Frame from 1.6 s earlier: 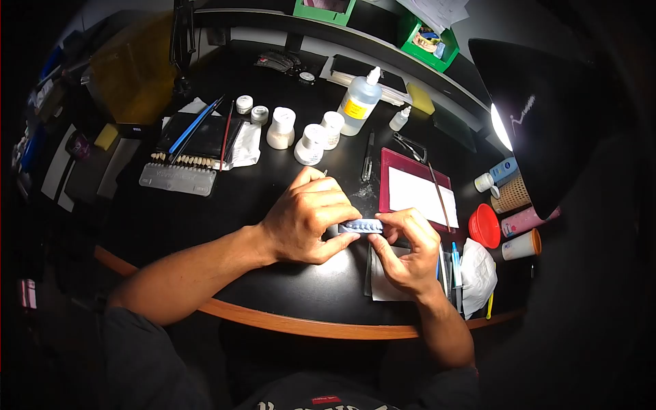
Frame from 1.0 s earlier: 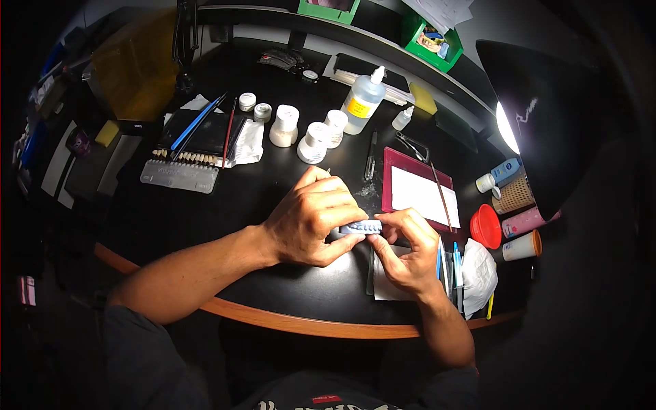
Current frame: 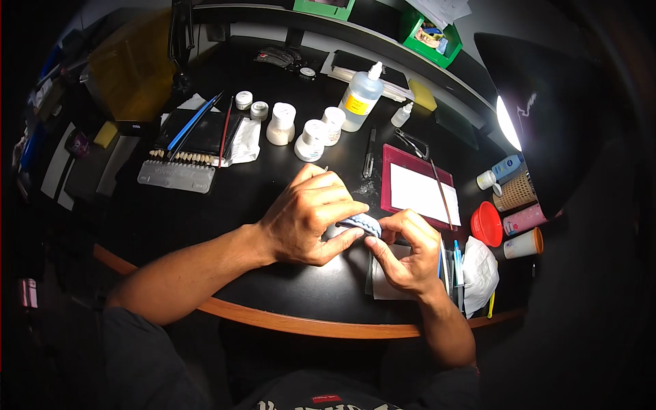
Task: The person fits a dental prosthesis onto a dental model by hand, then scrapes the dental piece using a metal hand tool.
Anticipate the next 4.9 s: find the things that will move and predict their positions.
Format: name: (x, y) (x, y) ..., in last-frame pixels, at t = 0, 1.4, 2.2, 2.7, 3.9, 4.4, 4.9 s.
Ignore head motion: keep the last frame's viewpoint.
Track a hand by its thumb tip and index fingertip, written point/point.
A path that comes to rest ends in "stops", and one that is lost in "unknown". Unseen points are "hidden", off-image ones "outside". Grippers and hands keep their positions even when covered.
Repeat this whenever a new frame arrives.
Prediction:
right hand: (366, 239)/(376, 226) (372, 236)/(373, 229) (384, 234)/(375, 230) (370, 238)/(377, 223) unknown

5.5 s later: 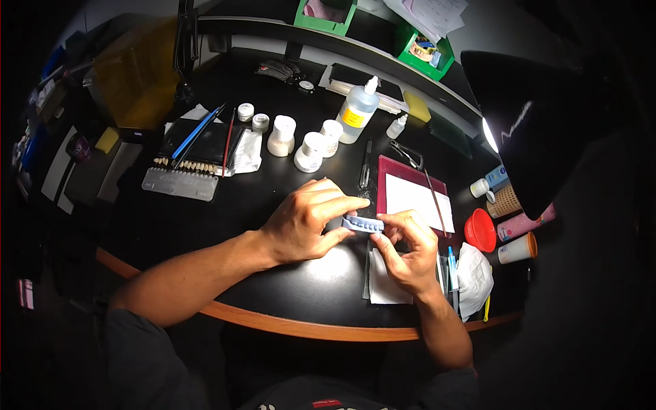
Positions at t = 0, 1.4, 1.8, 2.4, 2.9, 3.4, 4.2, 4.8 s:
left hand: (347, 234)/(365, 204) (350, 236)/(354, 213) (348, 238)/(356, 204) (349, 240)/(352, 219) (349, 237)/(351, 221) (344, 240)/(351, 224) (345, 238)/(361, 214) (342, 236)/(355, 211)

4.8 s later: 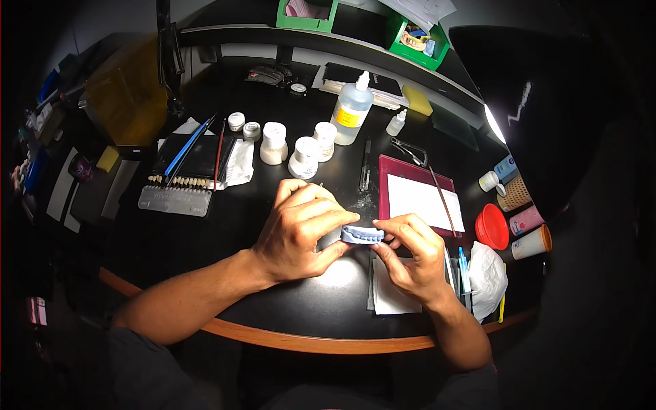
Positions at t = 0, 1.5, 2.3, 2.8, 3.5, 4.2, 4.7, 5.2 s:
blue dental model: (362, 235) (362, 237) (362, 253) (361, 249) stops
left hand: (341, 246)/(352, 219) (348, 247)/(352, 227) (344, 259)/(359, 242) (347, 256)/(356, 239) (346, 254)/(353, 238) stops
right hand: (372, 245)/(374, 222) (368, 249)/(374, 231) (358, 270)/(367, 244) (360, 262)/(368, 240) stops

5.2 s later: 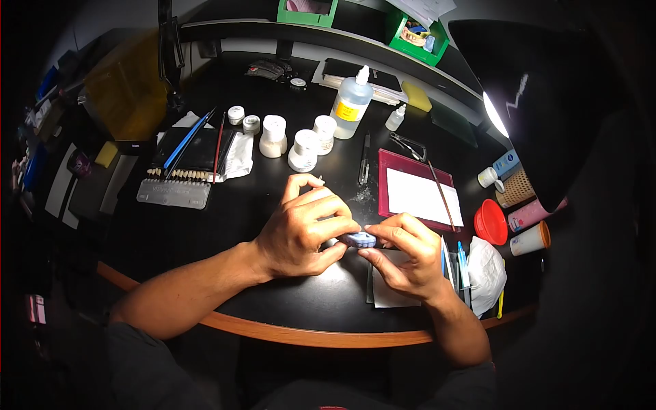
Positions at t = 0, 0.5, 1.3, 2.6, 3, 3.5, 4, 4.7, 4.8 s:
blue dental model: (359, 240) (359, 240) (360, 241) (360, 239) (357, 236) (363, 229) (365, 227) (362, 236) (362, 238)
left hand: (343, 243)/(351, 233) (345, 246)/(354, 234) (345, 246)/(356, 233) (344, 246)/(356, 228) (345, 245)/(364, 218) (348, 243)/(349, 217) (343, 239)/(345, 219) (350, 247)/(354, 230) (350, 249)/(354, 232)
right hand: (361, 252)/(367, 231) (360, 253)/(367, 231) (361, 253)/(367, 231) (365, 250)/(370, 229) (364, 247)/(370, 225) (374, 237)/(378, 216) (374, 235)/(380, 214) (367, 243)/(368, 222) (367, 244)/(367, 222)

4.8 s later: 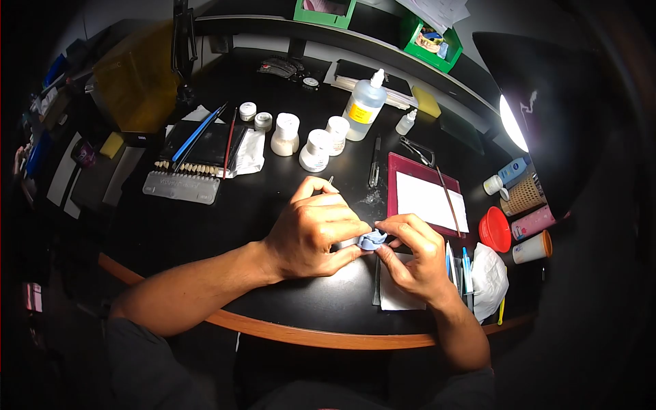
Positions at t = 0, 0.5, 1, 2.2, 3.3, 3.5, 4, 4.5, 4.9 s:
blue dental model: (372, 240) (371, 232) (373, 235) (377, 239) (379, 240) (378, 232) stops
left hand: (360, 250)/(365, 233) (364, 245)/(358, 225) (366, 250)/(360, 226) (365, 255)/(366, 236) (359, 247)/(373, 234) (356, 230)/(369, 216) (350, 218)/(356, 211) stops
right hand: (376, 246)/(377, 225) (376, 246)/(379, 225) (381, 242)/(385, 221) (387, 242)/(388, 224) (385, 241)/(388, 221) (383, 242)/(389, 222) stops

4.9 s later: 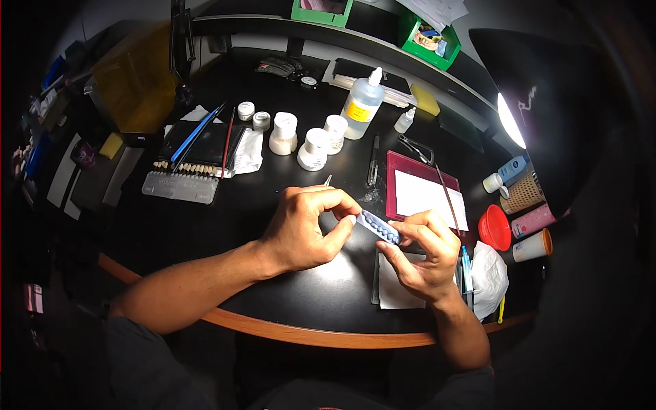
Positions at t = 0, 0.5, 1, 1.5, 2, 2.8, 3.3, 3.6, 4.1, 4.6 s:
left hand: (348, 220)/(354, 212) (352, 224)/(355, 215) (355, 233)/(365, 212) (358, 230)/(366, 211) (354, 233)/(367, 212) (362, 237)/(364, 215) (362, 239)/(360, 220) (362, 239)/(359, 220) (362, 245)/(361, 226) (360, 242)/(356, 226)
right hand: (378, 243)/(389, 225) (387, 235)/(392, 214) (389, 234)/(393, 213) (386, 234)/(392, 213) (378, 239)/(385, 219) (378, 241)/(387, 217) (380, 241)/(385, 218) (383, 240)/(386, 218) (379, 245)/(383, 221) (385, 247)/(384, 221)

